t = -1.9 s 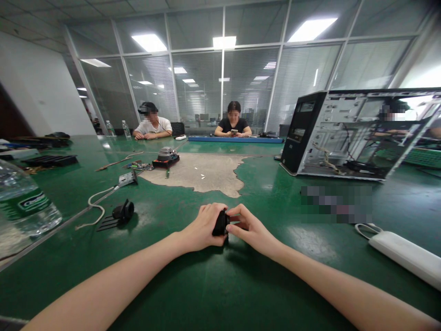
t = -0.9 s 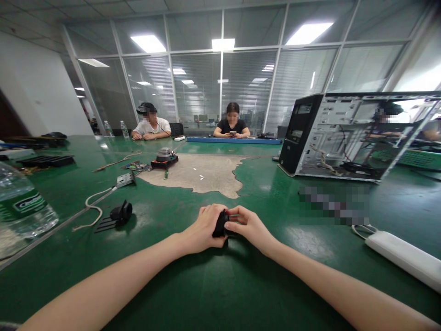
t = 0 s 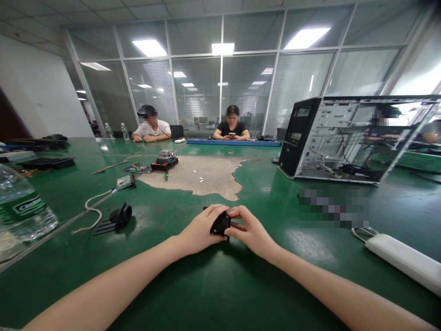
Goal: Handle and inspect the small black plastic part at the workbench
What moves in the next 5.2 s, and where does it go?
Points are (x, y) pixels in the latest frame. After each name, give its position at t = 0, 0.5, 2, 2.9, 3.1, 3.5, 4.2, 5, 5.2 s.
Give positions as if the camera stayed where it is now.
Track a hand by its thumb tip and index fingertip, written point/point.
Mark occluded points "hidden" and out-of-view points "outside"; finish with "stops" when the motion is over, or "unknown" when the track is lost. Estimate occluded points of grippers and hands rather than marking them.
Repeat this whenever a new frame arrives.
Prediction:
left hand: (225, 239)/(231, 210) (223, 230)/(232, 214) (221, 213)/(224, 214) (217, 208)/(220, 219) (216, 208)/(218, 220) (216, 209)/(217, 220) (216, 210)/(217, 220) (224, 212)/(222, 215) (231, 237)/(226, 205)

